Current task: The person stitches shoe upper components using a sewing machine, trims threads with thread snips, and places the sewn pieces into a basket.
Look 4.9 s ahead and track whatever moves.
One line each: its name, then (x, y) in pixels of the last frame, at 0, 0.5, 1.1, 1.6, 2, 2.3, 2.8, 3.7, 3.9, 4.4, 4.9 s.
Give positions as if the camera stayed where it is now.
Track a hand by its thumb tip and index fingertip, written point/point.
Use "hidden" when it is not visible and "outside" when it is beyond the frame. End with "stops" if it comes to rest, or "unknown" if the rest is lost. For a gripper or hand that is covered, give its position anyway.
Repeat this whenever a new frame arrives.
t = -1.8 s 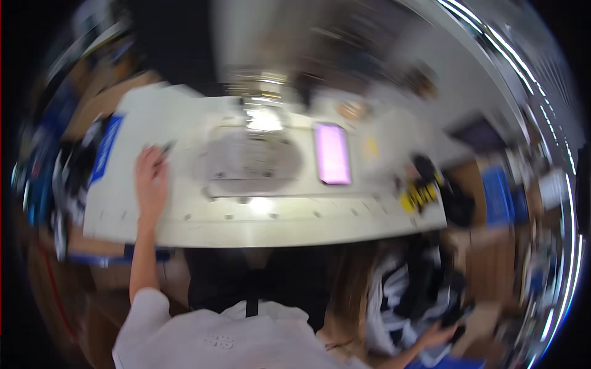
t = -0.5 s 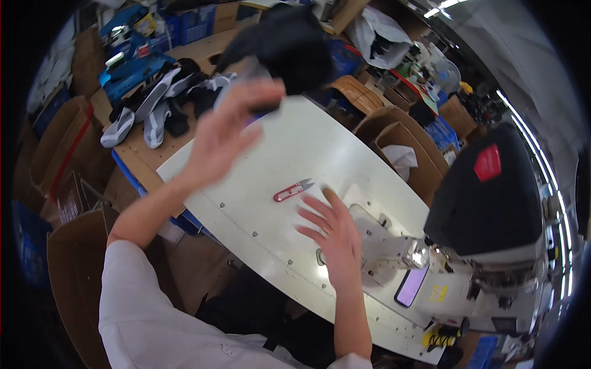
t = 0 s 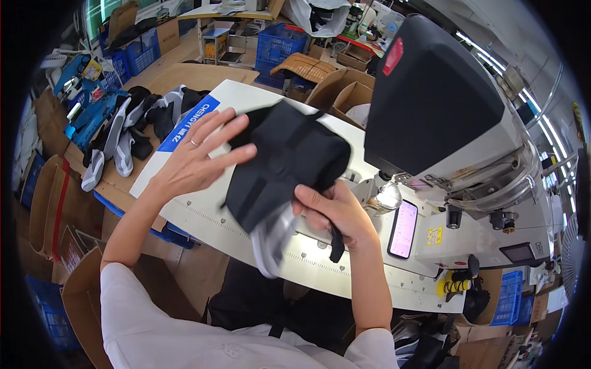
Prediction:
black and grey shoe upper: (282, 175) (315, 211) (321, 215) (300, 172) (325, 208) (330, 211) (347, 211) (344, 196) (343, 206) (347, 201) (348, 206)
left hand: (223, 158)/(254, 140) (291, 271)/(326, 190) (307, 209)/(321, 175) (300, 139)/(316, 135) (333, 191)/(352, 190) (338, 194)/(355, 191) (344, 200)/(359, 191) (349, 200)/(363, 184) (346, 205)/(364, 189) (347, 204)/(366, 188) (349, 209)/(366, 191)
right hand: (298, 188)/(301, 206) (338, 195)/(351, 174) (347, 211)/(357, 186) (385, 166)/(387, 169) (397, 209)/(396, 205) (393, 198)/(401, 198) (395, 215)/(405, 215) (392, 222)/(388, 212) (386, 225)/(381, 214) (383, 228)/(380, 218) (377, 239)/(376, 205)

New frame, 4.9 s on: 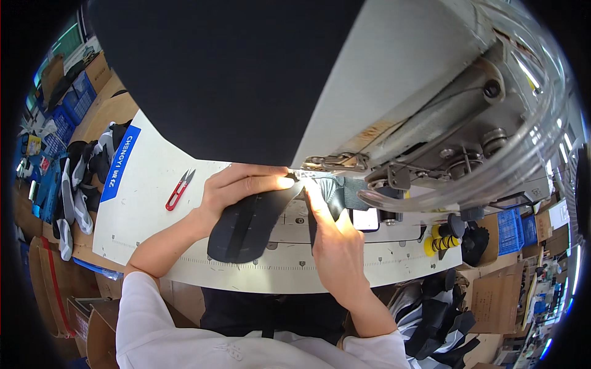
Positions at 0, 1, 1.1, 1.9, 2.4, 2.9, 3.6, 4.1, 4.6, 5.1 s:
black and grey shoe upper: (272, 205) (275, 213) (275, 214) (276, 220) (281, 223) (291, 214) (296, 204) (290, 208) (292, 198) (300, 187)
left hand: (272, 210)/(283, 185) (258, 210)/(278, 188) (257, 210)/(278, 189) (268, 218)/(285, 194) (272, 217)/(288, 195) (268, 232)/(283, 206) (263, 229)/(284, 207) (261, 221)/(283, 204) (265, 208)/(284, 189) (269, 206)/(281, 196)
right hand: (325, 228)/(309, 192) (304, 223)/(308, 182) (302, 224)/(310, 181) (303, 217)/(321, 198) (303, 213)/(320, 191) (303, 206)/(324, 181) (301, 208)/(323, 180) (304, 207)/(327, 178) (306, 206)/(325, 177) (308, 203)/(326, 174)

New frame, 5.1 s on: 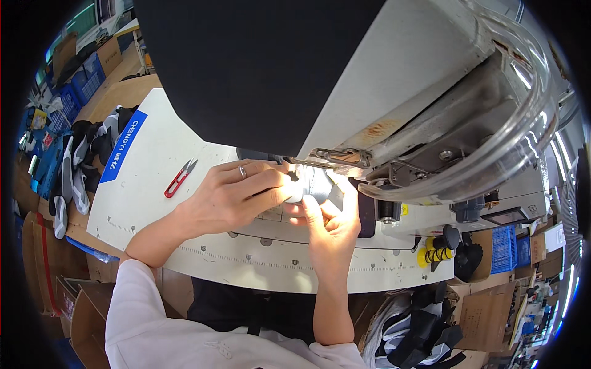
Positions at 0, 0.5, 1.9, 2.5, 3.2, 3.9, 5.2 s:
black and grey shoe upper: (300, 184) (299, 184) (260, 169) (189, 225) (257, 224) (273, 219) (274, 217)
left hand: (268, 200)/(280, 191) (269, 205)/(278, 198) (248, 157)/(270, 138) (174, 211)/(178, 185) (213, 212)/(226, 214) (265, 195)/(248, 188) (268, 192)/(250, 166)
right hand: (306, 201)/(327, 175) (309, 200)/(325, 176) (302, 217)/(316, 195) (237, 253)/(249, 233) (314, 193)/(319, 191) (304, 200)/(316, 186) (311, 209)/(321, 196)

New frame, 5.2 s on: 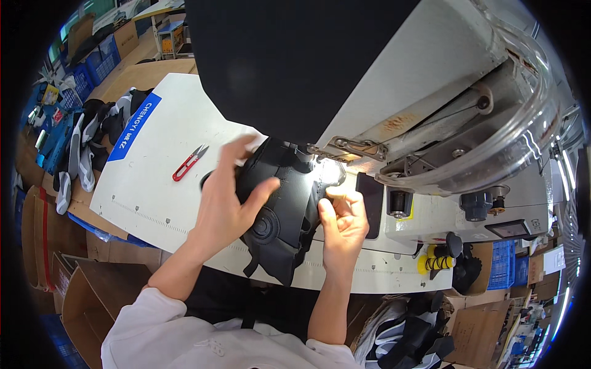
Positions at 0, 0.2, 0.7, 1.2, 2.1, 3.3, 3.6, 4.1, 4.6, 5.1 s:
black and grey shoe upper: (282, 208) (270, 195) (288, 223) (282, 216) (292, 204) (303, 206) (307, 208) (310, 207) (313, 204) (293, 202)
left hand: (278, 182)/(261, 154) (256, 293)/(301, 265) (248, 269)/(270, 236) (259, 292)/(275, 254) (261, 255)/(283, 225) (248, 222)/(285, 205) (244, 226)/(291, 205) (249, 210)/(291, 193) (251, 204)/(292, 182) (266, 185)/(267, 162)
right hand: (319, 204)/(330, 192) (299, 227)/(304, 210) (330, 229)/(324, 218) (329, 230)/(319, 217) (328, 226)/(318, 212) (346, 208)/(343, 203) (348, 213)/(356, 206) (357, 186)/(356, 185) (366, 188)/(362, 188) (326, 203)/(342, 180)

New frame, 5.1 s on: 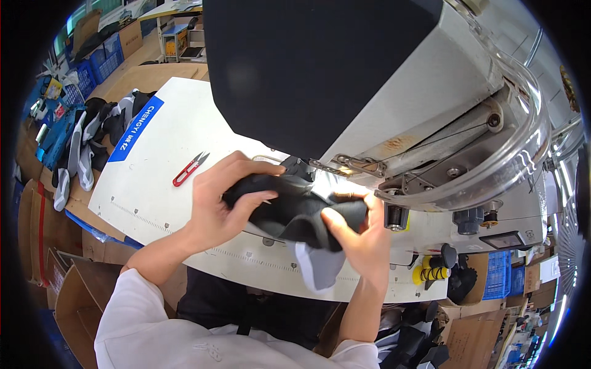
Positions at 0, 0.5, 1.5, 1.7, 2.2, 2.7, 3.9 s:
black and grey shoe upper: (297, 214) (265, 245) (286, 189) (288, 188) (288, 188) (292, 193) (208, 195)
left hand: (273, 196)/(275, 174) (234, 228)/(234, 205) (270, 207)/(281, 203) (268, 207)/(277, 201) (274, 209)/(279, 205) (279, 193)/(282, 192) (191, 87)/(190, 92)
right hand: (328, 215)/(344, 194) (297, 268)/(306, 223) (334, 195)/(337, 188) (338, 190)/(341, 184) (339, 190)/(342, 191) (342, 194)/(341, 192) (233, 213)/(244, 211)

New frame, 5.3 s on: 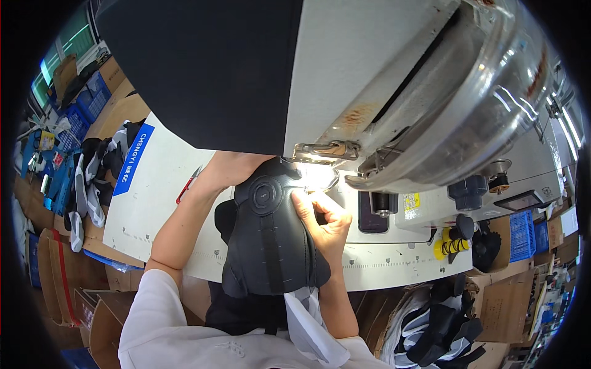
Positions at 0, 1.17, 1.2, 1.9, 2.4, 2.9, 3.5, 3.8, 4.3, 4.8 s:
black and grey shoe upper: (272, 235) (276, 224) (275, 223) (266, 237) (266, 238) (265, 238) (266, 239) (265, 239) (268, 239) (343, 264)
red thread snips: (188, 185) (188, 185) (188, 185) (194, 219) (203, 250) (210, 264) (216, 265) (214, 259) (237, 223) (186, 189)
left hand: (273, 152)/(276, 144) (267, 134)/(271, 127) (266, 133)/(270, 126) (180, 226)/(184, 218) (194, 258)/(199, 249) (213, 268)/(207, 259) (218, 271)/(210, 263) (216, 264)/(207, 259) (241, 226)/(233, 218) (184, 195)/(181, 183)
right hand: (295, 195)/(294, 210) (298, 219)/(305, 204) (294, 226)/(305, 204) (256, 273)/(250, 263) (256, 273)/(251, 262) (257, 274)/(250, 262) (257, 274)/(251, 263) (256, 273)/(250, 263) (253, 275)/(247, 264) (316, 292)/(323, 283)

